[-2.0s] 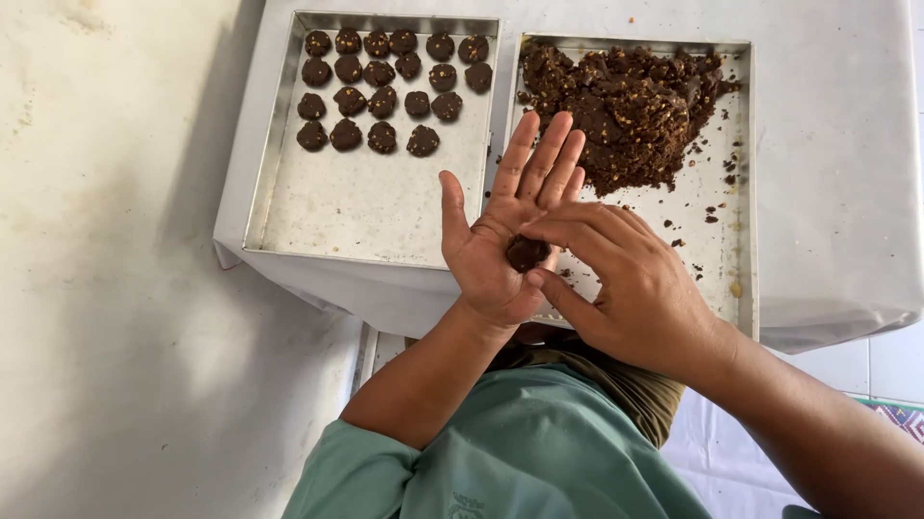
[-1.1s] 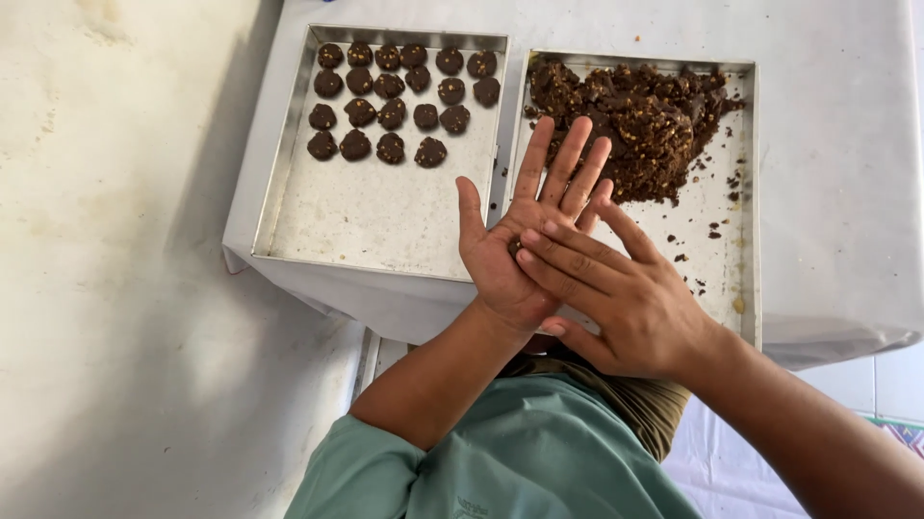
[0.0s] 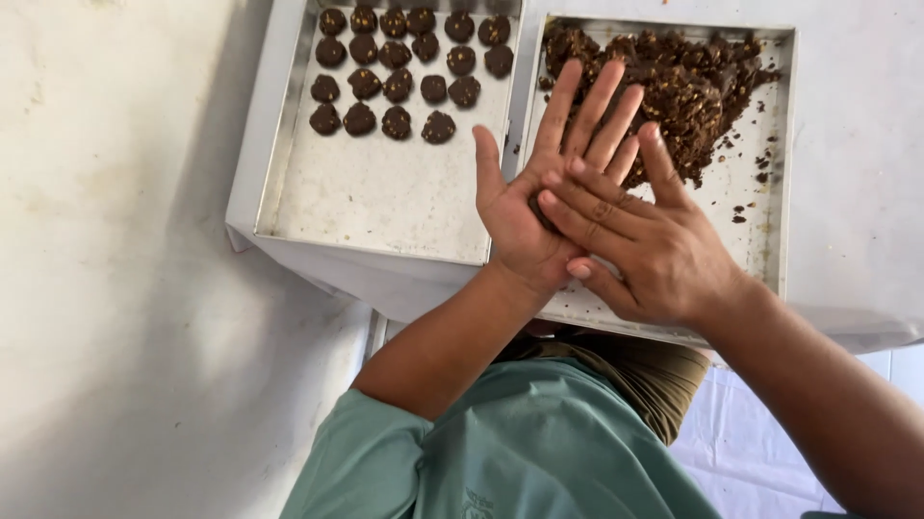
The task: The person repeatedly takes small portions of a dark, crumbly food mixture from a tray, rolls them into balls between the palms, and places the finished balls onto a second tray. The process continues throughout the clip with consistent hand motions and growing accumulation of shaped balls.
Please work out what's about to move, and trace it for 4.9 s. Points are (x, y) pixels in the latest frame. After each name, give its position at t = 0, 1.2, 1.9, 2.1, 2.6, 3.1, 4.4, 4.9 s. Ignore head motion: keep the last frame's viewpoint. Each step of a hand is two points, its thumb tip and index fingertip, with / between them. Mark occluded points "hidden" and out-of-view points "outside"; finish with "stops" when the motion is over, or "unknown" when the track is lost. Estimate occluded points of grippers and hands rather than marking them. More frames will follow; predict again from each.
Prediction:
chocolate nut dough ball: (541, 211) (633, 161) (634, 153) (633, 152) (631, 166) (620, 172) (621, 157) (625, 183)
left hand: (475, 125)/(578, 63) (628, 180)/(623, 159) (626, 178)/(622, 146) (629, 176)/(632, 141) (632, 182)/(626, 157) (629, 185)/(627, 162) (622, 163)/(614, 139) (629, 174)/(625, 163)
right hand: (568, 263)/(542, 200) (644, 179)/(654, 131) (659, 166)/(666, 141) (659, 164)/(671, 145) (662, 164)/(657, 148) (644, 169)/(644, 154) (636, 177)/(638, 138) (612, 195)/(632, 146)

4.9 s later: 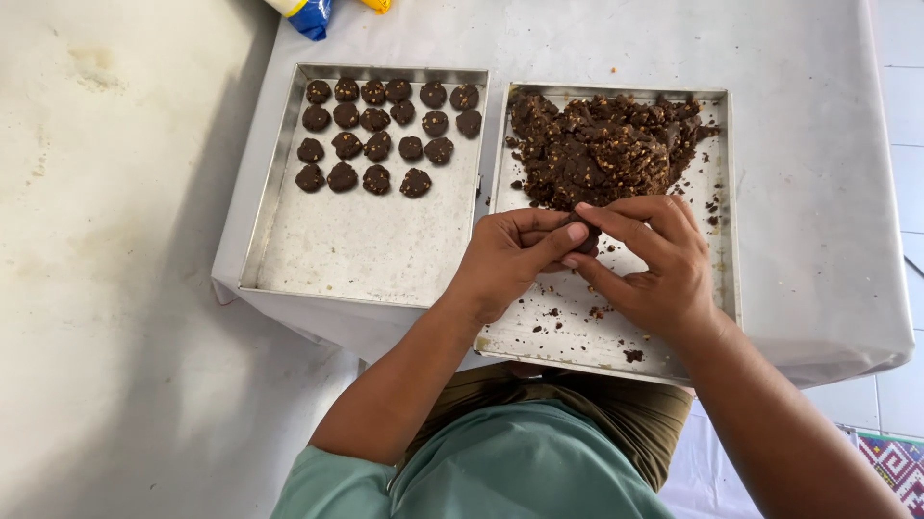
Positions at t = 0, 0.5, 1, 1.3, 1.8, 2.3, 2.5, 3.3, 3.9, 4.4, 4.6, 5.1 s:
chocolate nut dough ball: (582, 238) (572, 232) (520, 291) (526, 303) (524, 306) (515, 298) (515, 300) (513, 306) (511, 309) (522, 313) (525, 310) (524, 300)
left hand: (584, 230)/(583, 219) (549, 200)/(575, 186) (464, 205)/(554, 178) (468, 206)/(569, 183) (462, 213)/(561, 185) (441, 215)/(539, 176) (442, 217)/(541, 177) (445, 209)/(555, 177) (444, 214)/(557, 183) (459, 208)/(573, 184) (456, 209)/(571, 182) (454, 205)/(560, 175)
right hand: (572, 249)/(583, 206) (570, 250)/(576, 213) (532, 319)/(514, 292) (528, 317)/(508, 300) (519, 315)/(511, 289) (537, 310)/(521, 289) (535, 311)/(516, 301) (548, 313)/(523, 314) (542, 316)/(515, 319) (541, 319)/(508, 303) (533, 316)/(516, 294) (531, 319)/(512, 284)

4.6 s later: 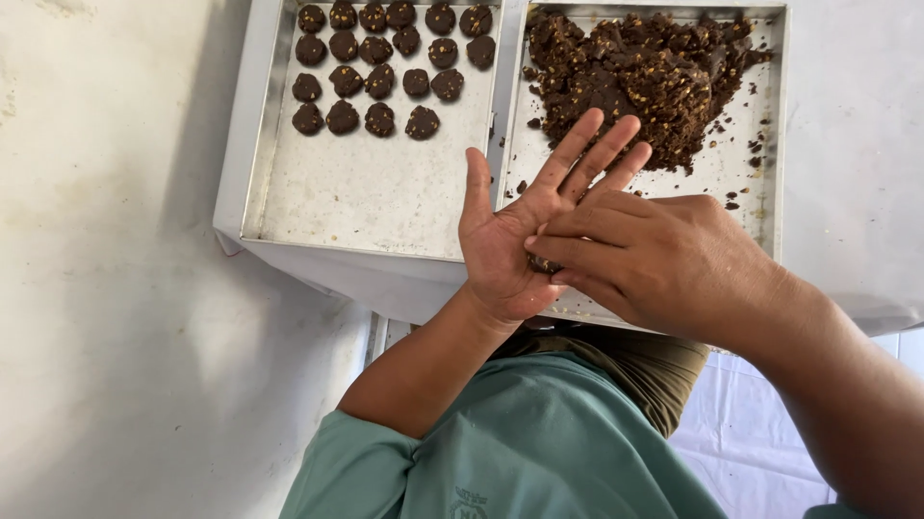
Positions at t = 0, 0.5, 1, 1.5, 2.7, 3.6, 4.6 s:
chocolate nut dough ball: (544, 259) (542, 249) (558, 202) (459, 119) (469, 113) (474, 95) (474, 95)
left hand: (469, 147)/(601, 112) (467, 142)/(589, 105) (537, 189)/(555, 154) (465, 128)/(436, 98) (476, 131)/(473, 87) (454, 93)/(452, 62) (321, 71)/(323, 60)
right hand: (554, 266)/(536, 242) (551, 269)/(531, 231) (536, 223)/(556, 173) (609, 154)/(639, 84) (616, 158)/(598, 124) stops

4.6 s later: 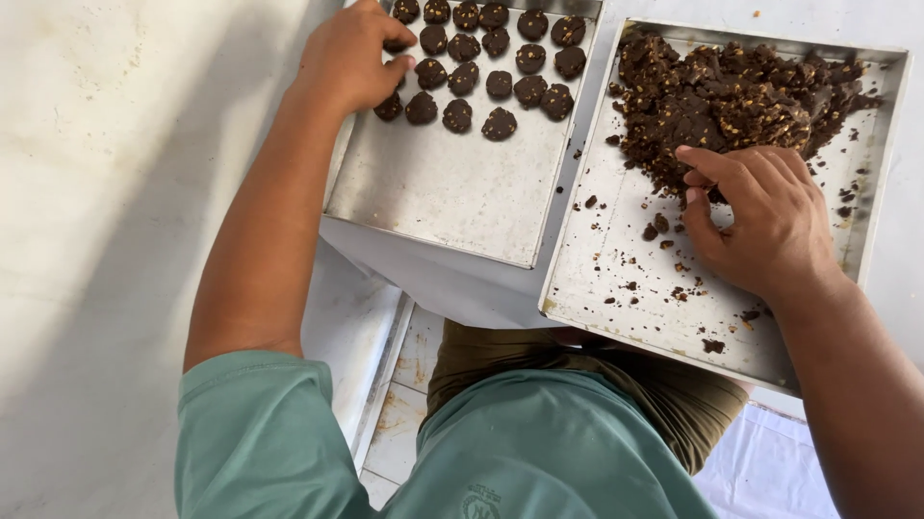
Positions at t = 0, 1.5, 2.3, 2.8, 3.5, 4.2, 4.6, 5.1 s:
small chocolate dough ball: (500, 85) (502, 85) (489, 73) hidden hidden (484, 74) stops
left hand: (408, 58)/(412, 48) (494, 87)/(495, 82) (480, 82)/(495, 72) (528, 108)/(522, 73) (511, 135)/(528, 96) (492, 141)/(500, 114) (582, 242)/(581, 210) (685, 324)/(673, 305)
right hand: (701, 183)/(685, 152) (700, 183)/(680, 160) (699, 185)/(680, 162) (699, 186)/(683, 161) (705, 183)/(685, 160) (705, 183)/(682, 160) (794, 142)/(831, 82) (745, 206)/(777, 172)

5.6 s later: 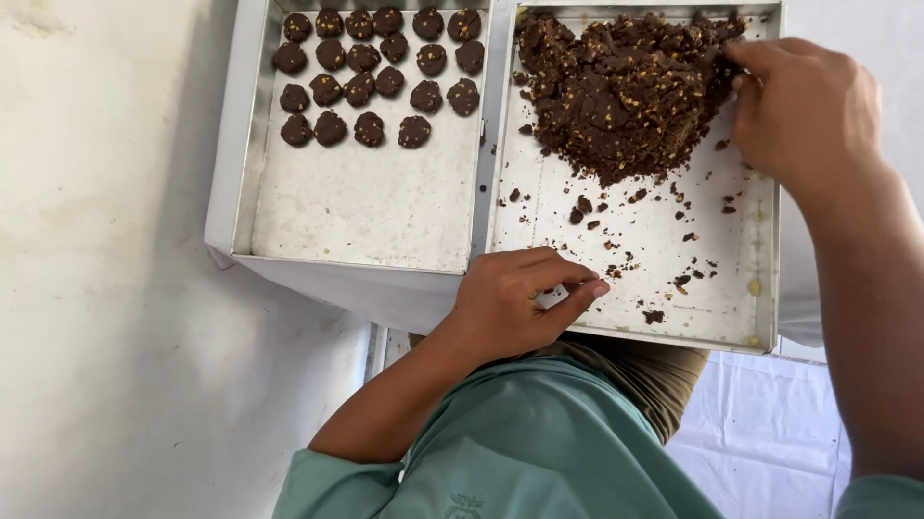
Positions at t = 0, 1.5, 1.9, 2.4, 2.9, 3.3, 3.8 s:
crumbly chocolate dough portion: (720, 63) (659, 249) stops
left hand: (601, 286)/(593, 286) (618, 298)/(614, 289) (605, 298)/(610, 295) (506, 260)/(492, 253) (596, 424)/(642, 412) (613, 302)/(592, 313) (606, 284)/(590, 302)
right hand: (749, 81)/(729, 46) (629, 233)/(633, 231) (624, 239)/(635, 235) (640, 227)/(637, 226) (640, 232)/(636, 229) (633, 267)/(643, 231) (651, 248)/(647, 228)

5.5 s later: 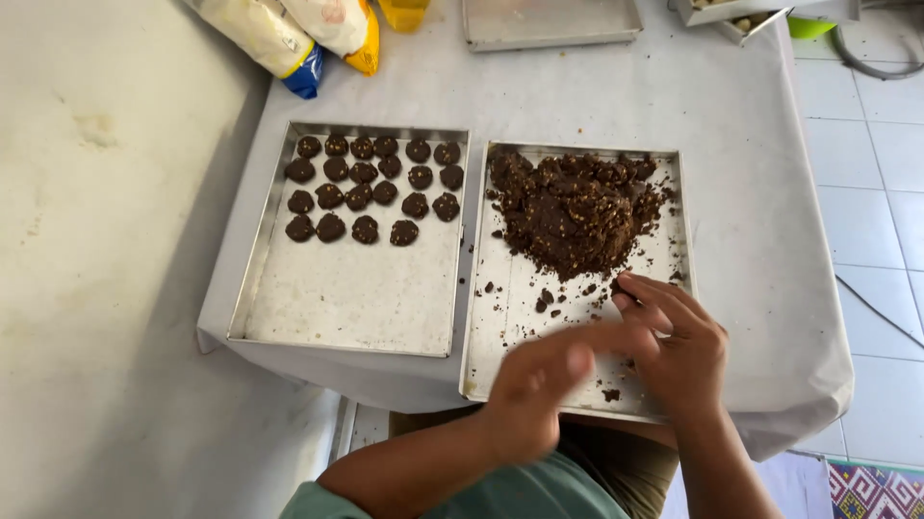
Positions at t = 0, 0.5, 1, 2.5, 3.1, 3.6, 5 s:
crumbly chocolate dough portion: (621, 288) (593, 283) (536, 290) hidden (570, 320) hidden hidden
left hand: (574, 361)/(639, 350) (511, 245)/(572, 232) (502, 240)/(562, 235) (483, 237)/(551, 235) (478, 255)/(544, 261) (493, 263)/(554, 280) (534, 300)/(575, 312)
right hand: (618, 305)/(620, 281) (610, 285)/(600, 259) (570, 296)/(561, 277) (562, 309)/(553, 297) (577, 325)/(562, 313) (591, 367)/(565, 345) (598, 313)/(584, 304)

